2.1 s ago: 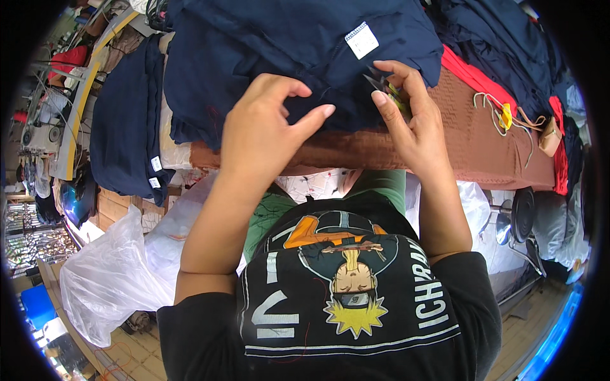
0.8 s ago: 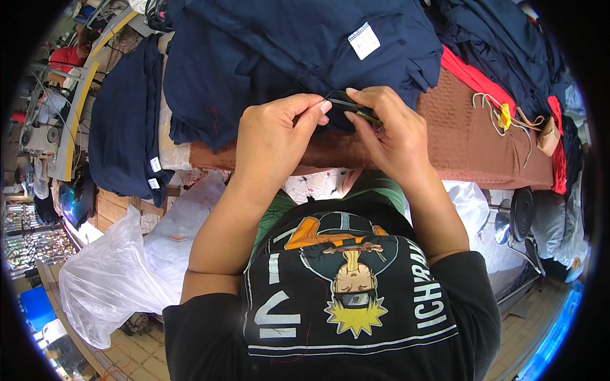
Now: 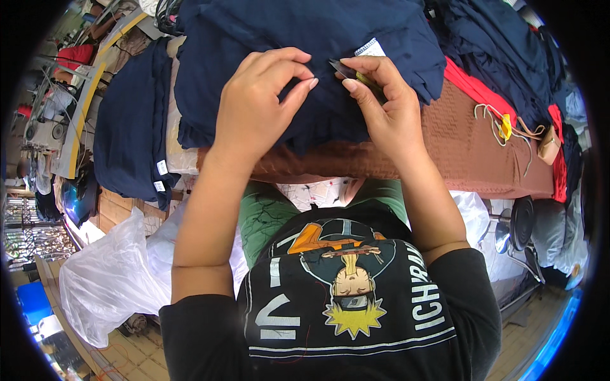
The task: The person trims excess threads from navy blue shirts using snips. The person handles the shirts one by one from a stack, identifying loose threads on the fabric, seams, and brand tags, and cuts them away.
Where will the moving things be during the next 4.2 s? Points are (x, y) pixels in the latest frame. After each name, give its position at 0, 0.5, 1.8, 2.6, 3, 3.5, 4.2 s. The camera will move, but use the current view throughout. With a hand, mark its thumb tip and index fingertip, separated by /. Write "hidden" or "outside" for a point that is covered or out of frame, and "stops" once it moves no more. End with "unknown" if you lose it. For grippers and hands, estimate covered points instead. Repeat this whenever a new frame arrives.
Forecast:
yellow-green thread snips: (355, 75) (354, 82) (347, 79) (370, 110) (355, 108) (403, 116) (431, 72)
navy shirt with red brand tag: (310, 43) (315, 32) (296, 21) (301, 68) (300, 66) (248, 38) (327, 65)
left hand: (310, 78)/(303, 69) (311, 81)/(316, 63) (323, 57)/(315, 52) (334, 121)/(326, 113) (334, 143)/(329, 143) (317, 71)/(339, 61) (342, 23)/(335, 3)
right hand: (348, 81)/(346, 63) (346, 87)/(342, 69) (340, 87)/(338, 69) (364, 117)/(364, 99) (354, 113)/(350, 96) (389, 105)/(387, 93) (402, 59)/(401, 58)

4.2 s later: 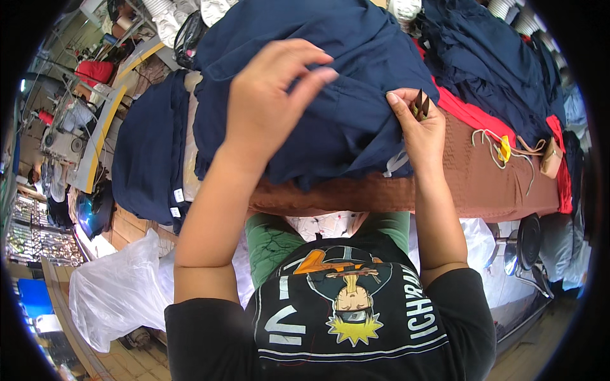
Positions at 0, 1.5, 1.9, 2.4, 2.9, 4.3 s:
yellow-green thread snips: (419, 108) (365, 105) (363, 105) (381, 95) (389, 95) outside
navy shirt with red brand tag: (324, 110) (323, 102) (323, 102) (328, 84) (326, 56) (283, 78)
translucent white plastic bag: (143, 167) (193, 200) hidden hidden hidden hidden
left hand: (330, 76)/(323, 58) (340, 70)/(340, 67) (337, 60)/(337, 61) (265, 92)/(280, 158) (361, 98)/(360, 87) (281, 286)/(281, 281)
right hand: (391, 99)/(391, 97) (357, 107)/(360, 96) (358, 107)/(359, 97) (372, 95)/(375, 84) (381, 98)/(384, 84) outside

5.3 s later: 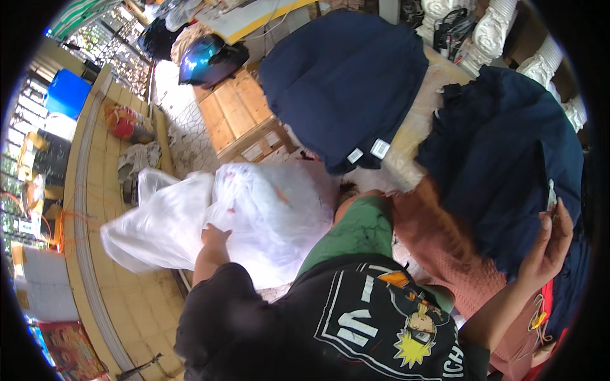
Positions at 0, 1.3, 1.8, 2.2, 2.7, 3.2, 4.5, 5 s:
yellow-green thread snips: (552, 205) (552, 210) hidden hidden (584, 240) (566, 210) (547, 212) (571, 226)
navy shirt with red brand tag: (515, 157) (512, 176) (551, 181) (543, 165) (558, 164) (556, 171) (556, 182) (563, 200)
left hand: (230, 234)/(206, 222) (469, 196)/(464, 180) (516, 68)/(516, 57) (547, 85)/(537, 57) (526, 150)/(540, 146) (537, 188)/(544, 170) (539, 194)/(538, 192) (544, 191)/(541, 183)

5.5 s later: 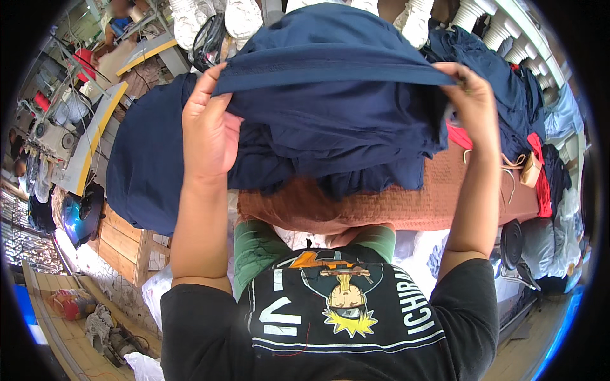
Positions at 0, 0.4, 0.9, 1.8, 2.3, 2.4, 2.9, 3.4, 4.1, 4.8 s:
yellow-green thread snips: (457, 81) (443, 55) (355, 81) (356, 89) (366, 71) (375, 66) (370, 67) (399, 89) (405, 88) (400, 79)
navy shirt with red brand tag: (334, 62) (346, 91) (341, 60) (342, 58) (331, 88) stops
navy shirt with white label: (145, 160) (145, 160) (145, 160) (145, 160) (145, 160) (145, 160) (136, 156) (147, 158) (134, 144) (155, 133)
left hand: (232, 83)/(240, 63) (268, 84)/(264, 81) (332, 112)/(326, 99) (322, 89)/(325, 90) (118, 162)/(196, 165) (65, 165)/(118, 144) (191, 99)/(167, 100) (196, 93)/(176, 92) (177, 53)/(171, 49) (186, 171)/(183, 154)
right hand: (437, 82)/(432, 64) (418, 52)/(431, 43) (347, 87)/(350, 74) (351, 98)/(349, 83) (360, 78)/(357, 63) (363, 69)/(363, 55) (363, 70)/(364, 55) (394, 92)/(399, 74) (398, 92)/(407, 75) (388, 74)/(394, 53)

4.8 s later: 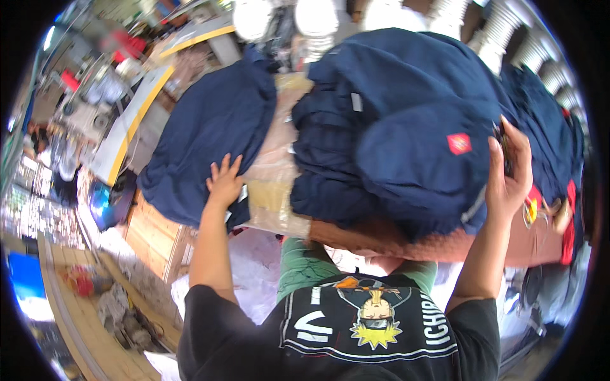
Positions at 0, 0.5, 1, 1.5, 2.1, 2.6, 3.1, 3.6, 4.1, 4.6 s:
yellow-green thread snips: (503, 146) (583, 195) (549, 189) (505, 59) (507, 101) (503, 145) (515, 171) (497, 224) (473, 215) (473, 210)
navy shirt with red brand tag: (419, 124) (445, 134) (395, 110) (411, 57) (425, 28) (428, 103) (435, 133) (431, 151) (443, 160) (445, 157)
navy shirt with white label: (208, 133) (242, 160) stops
left hand: (240, 179)/(237, 158) (358, 98)/(343, 80) (184, 34)/(178, 25) (345, 107)/(358, 97) (191, 76)/(212, 56) (461, 171)/(472, 145) (457, 260)/(450, 243) (455, 217)/(451, 204) (460, 219)/(458, 217) (457, 224)/(455, 220)
right hand: (494, 136)/(503, 117) (578, 182)/(584, 171) (543, 173)/(546, 165) (493, 58)/(490, 49) unknown

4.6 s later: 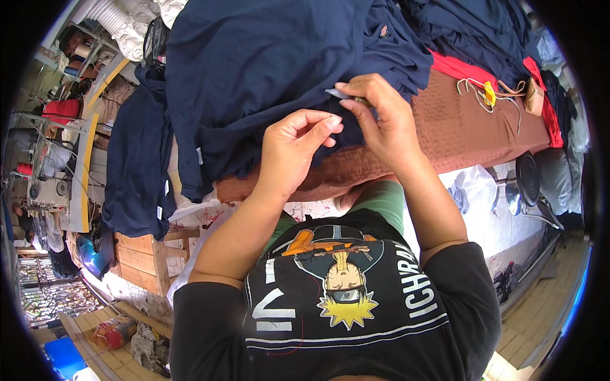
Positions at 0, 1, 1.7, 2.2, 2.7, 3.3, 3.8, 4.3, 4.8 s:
yellow-green thread snips: (351, 97) (358, 37) (372, 51) (380, 76) (402, 54) (419, 31) (382, 48) (387, 49) (380, 53)
navy shirt with red brand tag: (272, 62) (247, 37) (264, 34) (272, 33) (268, 18) (268, 7) (263, 11) stops
left hand: (336, 121)/(337, 120) (251, 56)/(259, 59) (289, 137)/(313, 125) (335, 90)/(354, 59) (350, 57)/(369, 43) (344, 37)/(341, 35) (342, 39)/(342, 40) (354, 43)/(347, 37) (353, 39)/(346, 38)
right hand: (348, 104)/(346, 87) (334, 44)/(345, 19) (357, 54)/(365, 39) (361, 76)/(360, 50) (375, 52)/(367, 61) (393, 25)/(386, 13) (379, 55)/(384, 50) (373, 54)/(380, 45) (372, 56)/(378, 48)

